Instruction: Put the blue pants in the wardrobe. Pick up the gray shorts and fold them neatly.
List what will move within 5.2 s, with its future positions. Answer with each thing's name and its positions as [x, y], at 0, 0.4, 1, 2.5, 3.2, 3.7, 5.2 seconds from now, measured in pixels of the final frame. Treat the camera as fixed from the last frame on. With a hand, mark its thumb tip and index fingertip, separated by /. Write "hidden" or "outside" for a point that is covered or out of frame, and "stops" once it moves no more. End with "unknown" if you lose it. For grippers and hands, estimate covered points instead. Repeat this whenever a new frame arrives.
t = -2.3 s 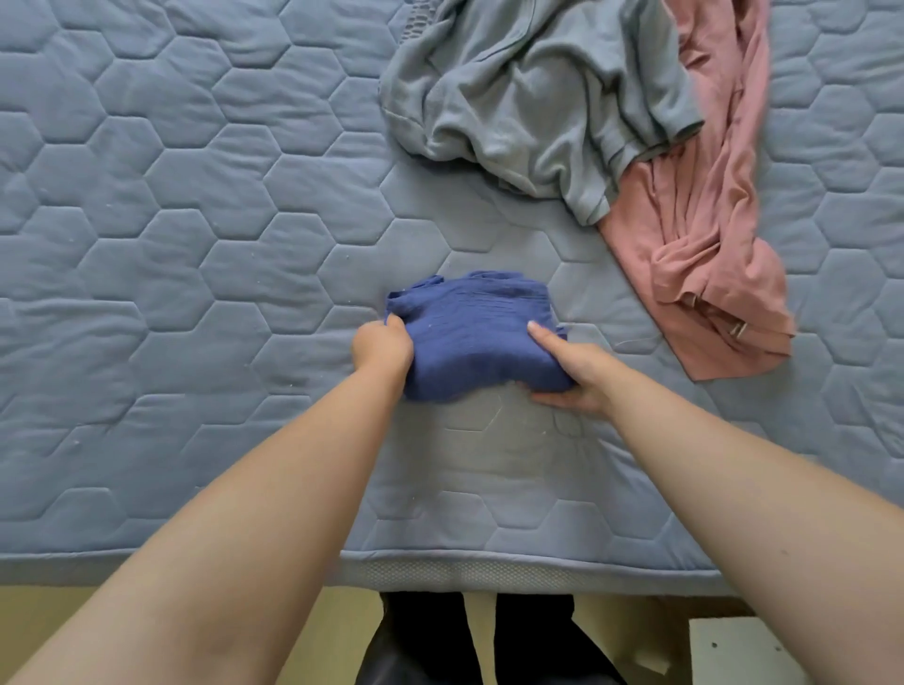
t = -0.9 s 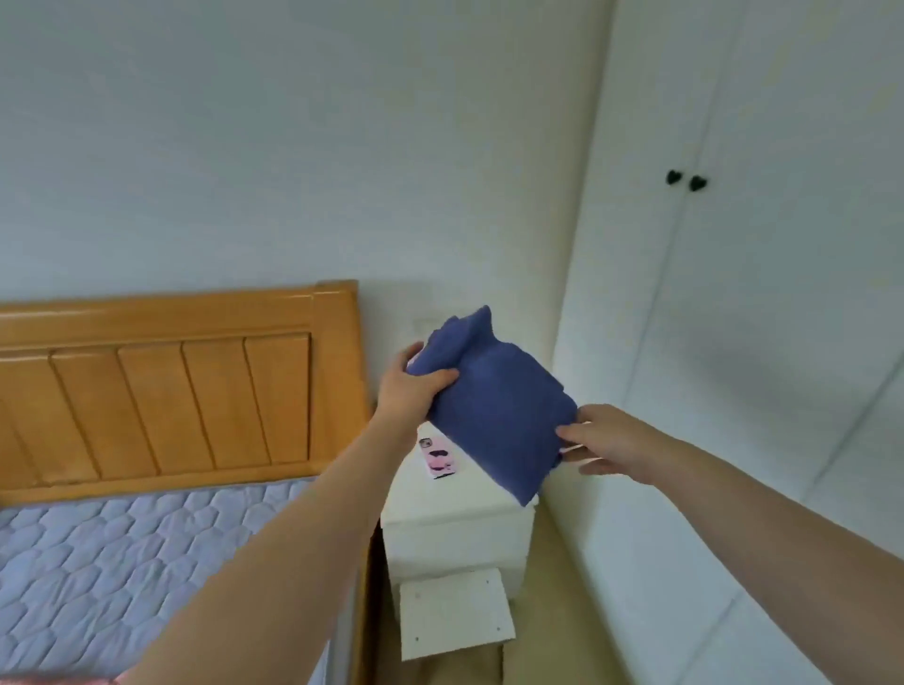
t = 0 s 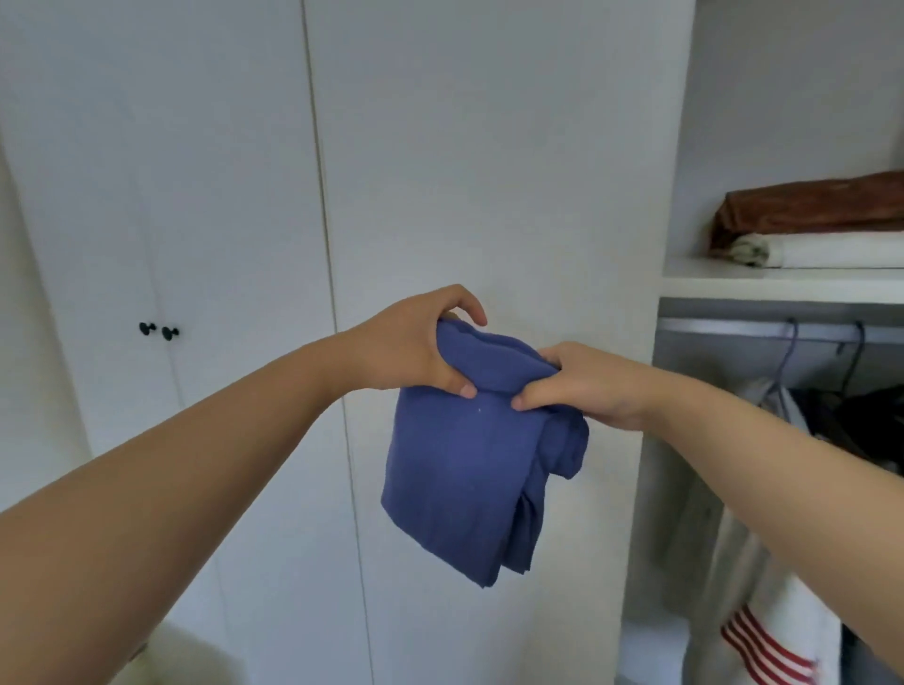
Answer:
blue pants: [477, 445] [642, 390] outside outside outside [902, 251] hidden
left hand: [479, 396]/[489, 326] [632, 257]/[601, 255] outside/[882, 216] [885, 247]/[877, 262] [881, 257]/[874, 253] [845, 244]/[806, 228] unknown
right hand: [510, 405]/[500, 399] [672, 313]/[660, 313] outside outside outside outside unknown

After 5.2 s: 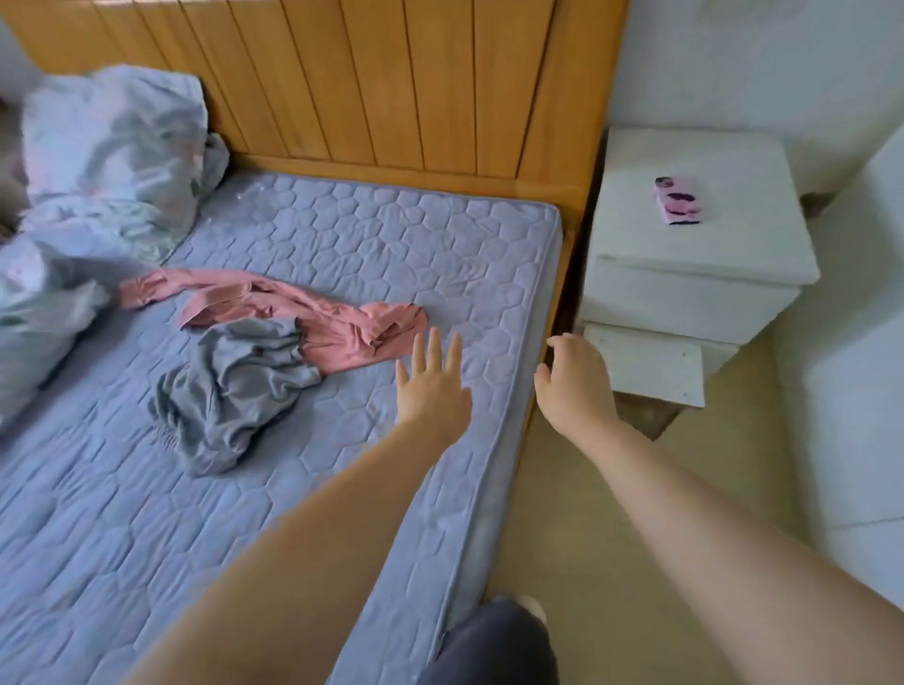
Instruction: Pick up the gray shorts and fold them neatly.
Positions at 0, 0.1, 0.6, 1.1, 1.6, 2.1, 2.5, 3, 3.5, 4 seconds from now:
gray drawstring shorts: [232, 387] [232, 387] [232, 387] [232, 387] [244, 396] [352, 452] [347, 456] [345, 457] [390, 466] [411, 460]
left hand: [463, 385]/[453, 329] [419, 429]/[414, 381] [395, 495]/[383, 463] [346, 486]/[349, 454] [284, 441]/[284, 438] [326, 487]/[328, 451] [326, 500]/[345, 464] [332, 514]/[348, 492] [353, 475]/[350, 424] [350, 515]/[368, 475]
right hand: [543, 361]/[552, 338] [492, 404]/[501, 383] [399, 509]/[412, 477] [400, 501]/[413, 471] [392, 515]/[405, 481] [404, 514]/[419, 489] [350, 555]/[364, 499] [389, 519]/[392, 520] [465, 475]/[474, 452] [422, 536]/[416, 497]

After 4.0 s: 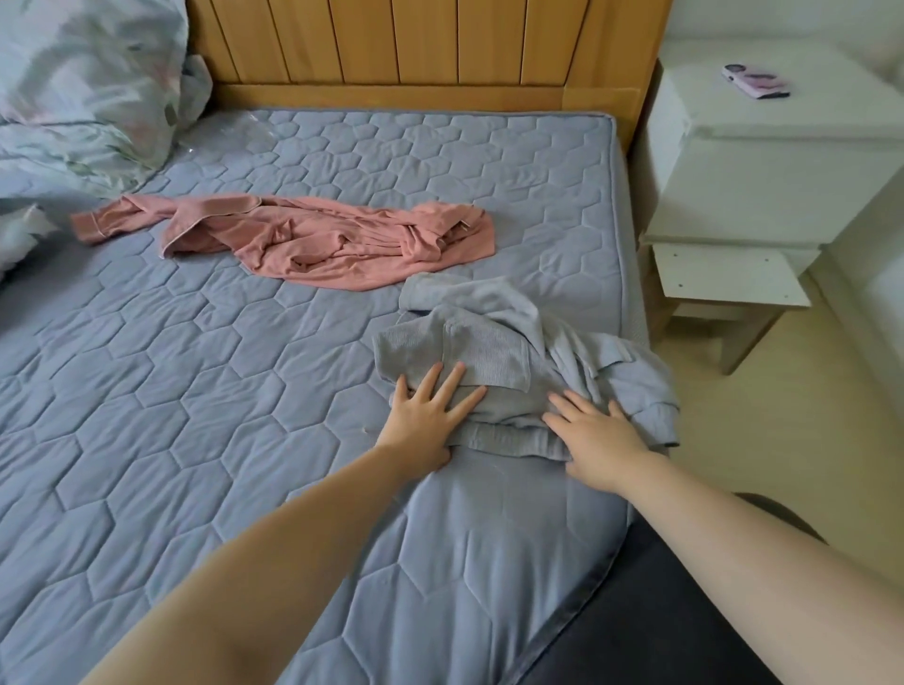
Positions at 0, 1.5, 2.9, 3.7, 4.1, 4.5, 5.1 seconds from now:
gray drawstring shorts: [523, 367] [546, 216] [492, 345] [494, 344] [493, 339] [500, 334] [508, 334]
left hand: [450, 448]/[480, 380] outside [500, 406]/[490, 363] [584, 439]/[572, 406] [547, 398]/[560, 411] [542, 394]/[568, 354] [493, 389]/[510, 375]
right hand: [566, 455]/[543, 408] outside [536, 434]/[548, 395] [679, 413]/[668, 421] [613, 458]/[635, 412] [679, 399]/[675, 397] [743, 437]/[739, 409]

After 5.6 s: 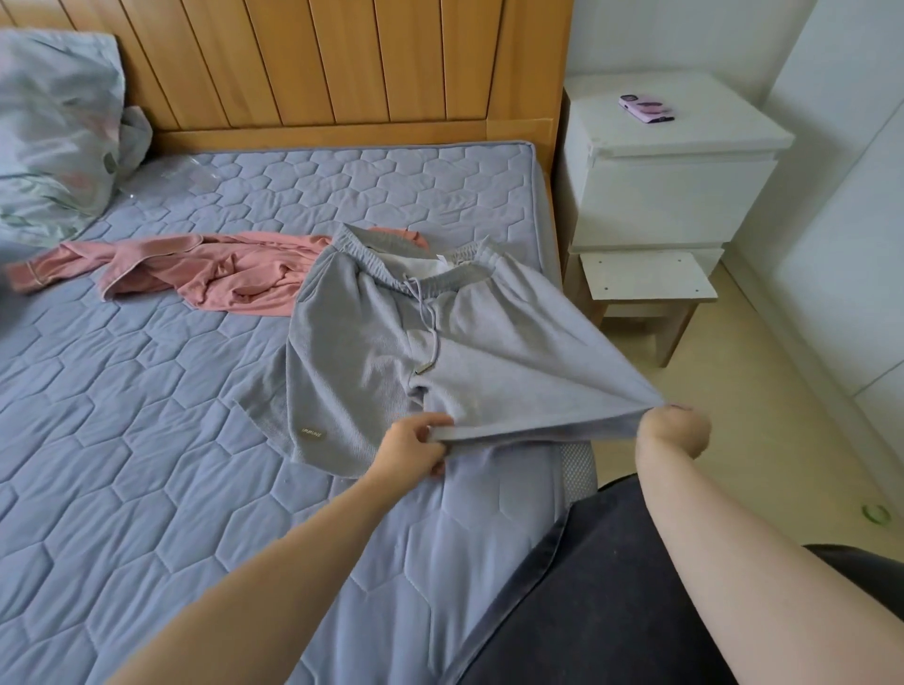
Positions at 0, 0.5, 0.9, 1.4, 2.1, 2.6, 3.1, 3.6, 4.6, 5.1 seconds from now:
gray drawstring shorts: [431, 353] [427, 353] [427, 354] [430, 358] [418, 362] [417, 358] [411, 362] [406, 345] [409, 369] [405, 371]
left hand: [432, 445]/[450, 421] [419, 439]/[433, 419] [418, 435]/[432, 416] [425, 465]/[438, 439] [285, 460]/[306, 414] [245, 410]/[261, 396] [194, 452]/[186, 457] [183, 415]/[187, 404] [358, 384]/[354, 353] [366, 378]/[361, 348]
right hand: [678, 418]/[674, 416] [620, 373]/[604, 380] [636, 411]/[623, 407] [637, 425]/[640, 415] [386, 460]/[391, 421] [402, 427]/[401, 429] [425, 411]/[419, 394] [413, 399]/[422, 404] [420, 413]/[424, 387] [408, 324]/[415, 329]

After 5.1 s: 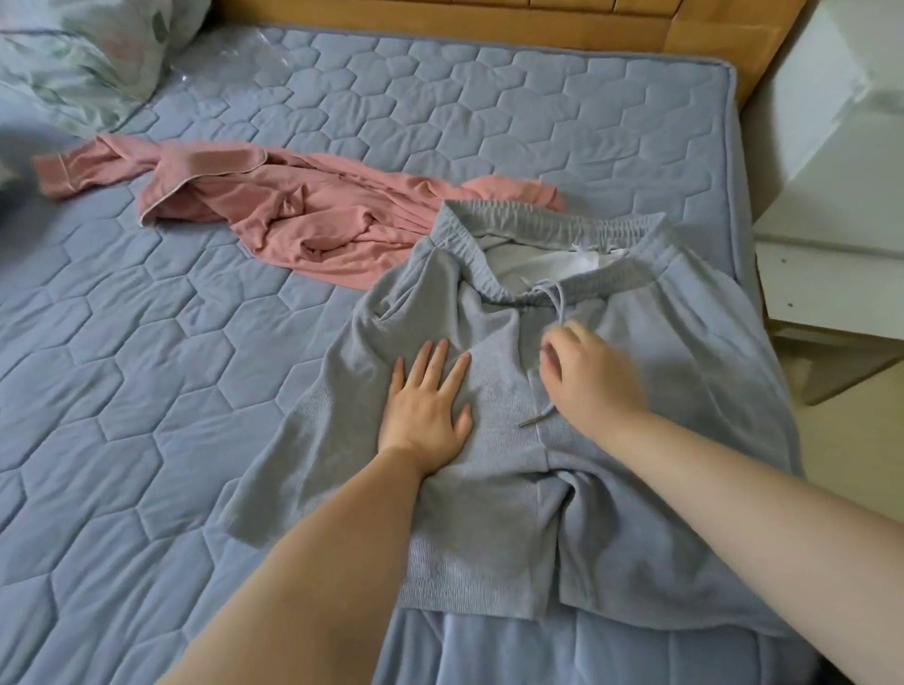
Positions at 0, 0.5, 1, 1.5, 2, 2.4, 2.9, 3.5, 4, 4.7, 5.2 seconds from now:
gray drawstring shorts: [534, 421] [544, 421] [544, 397] [545, 396] [566, 364] [552, 391] [552, 391] [569, 394] stops
left hand: [467, 402]/[461, 353] [466, 406]/[462, 355] [485, 275]/[521, 231] [455, 247]/[474, 236] [453, 178]/[446, 180] [556, 332]/[559, 290] [552, 431]/[544, 412] [514, 570]/[543, 564] [475, 598]/[486, 576] [440, 603]/[457, 571] [635, 651]/[592, 603]
right hand: [546, 349]/[555, 356] [577, 275]/[611, 274] [633, 298]/[613, 282] [667, 269]/[716, 268] [733, 212]/[731, 211] [636, 318]/[642, 284] [636, 424]/[646, 389] [666, 604]/[664, 614] [504, 619]/[531, 558] [538, 609]/[587, 652] [687, 589]/[660, 542]

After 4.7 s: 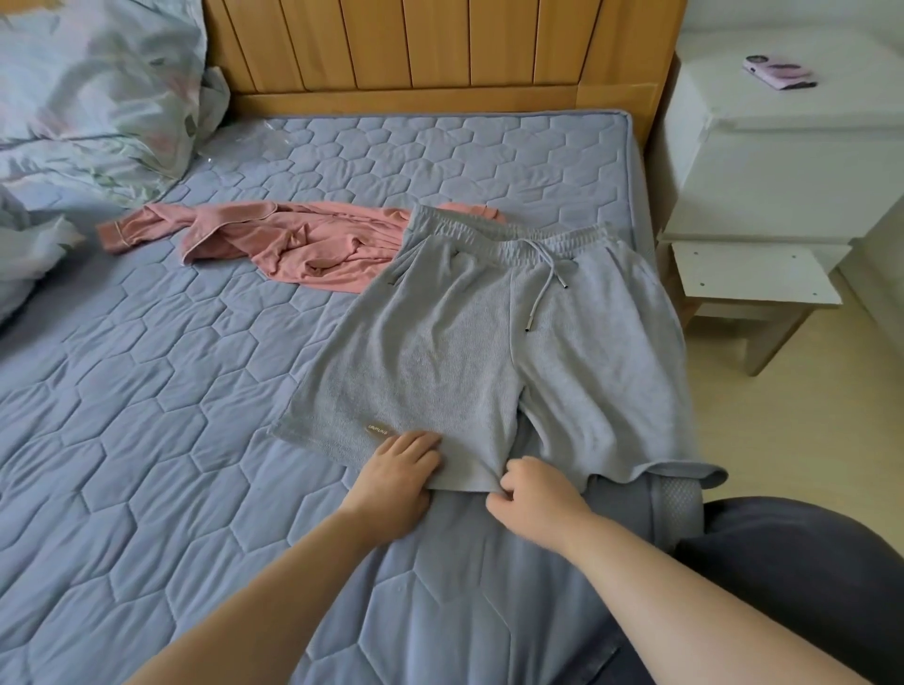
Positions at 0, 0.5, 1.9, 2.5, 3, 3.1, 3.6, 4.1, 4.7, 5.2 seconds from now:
gray drawstring shorts: [511, 353] [509, 350] [518, 353] [513, 355] [511, 350] [508, 353] [457, 340] [446, 338] [430, 352] [441, 308]
left hand: [422, 499]/[433, 473] [563, 508]/[532, 482] [521, 449]/[536, 433] [532, 483]/[535, 481] [571, 470]/[580, 447] [519, 419]/[532, 408] [341, 379]/[380, 394] [341, 342]/[340, 339] [286, 423]/[285, 426] [339, 345]/[331, 331]
right hand: [492, 489]/[526, 507] [600, 464]/[580, 436] [831, 436]/[827, 411] [799, 446]/[782, 434] [717, 370]/[715, 375] [665, 327]/[661, 334] [436, 427]/[449, 401] [484, 394]/[477, 392] [458, 475]/[441, 476] [493, 381]/[477, 379]

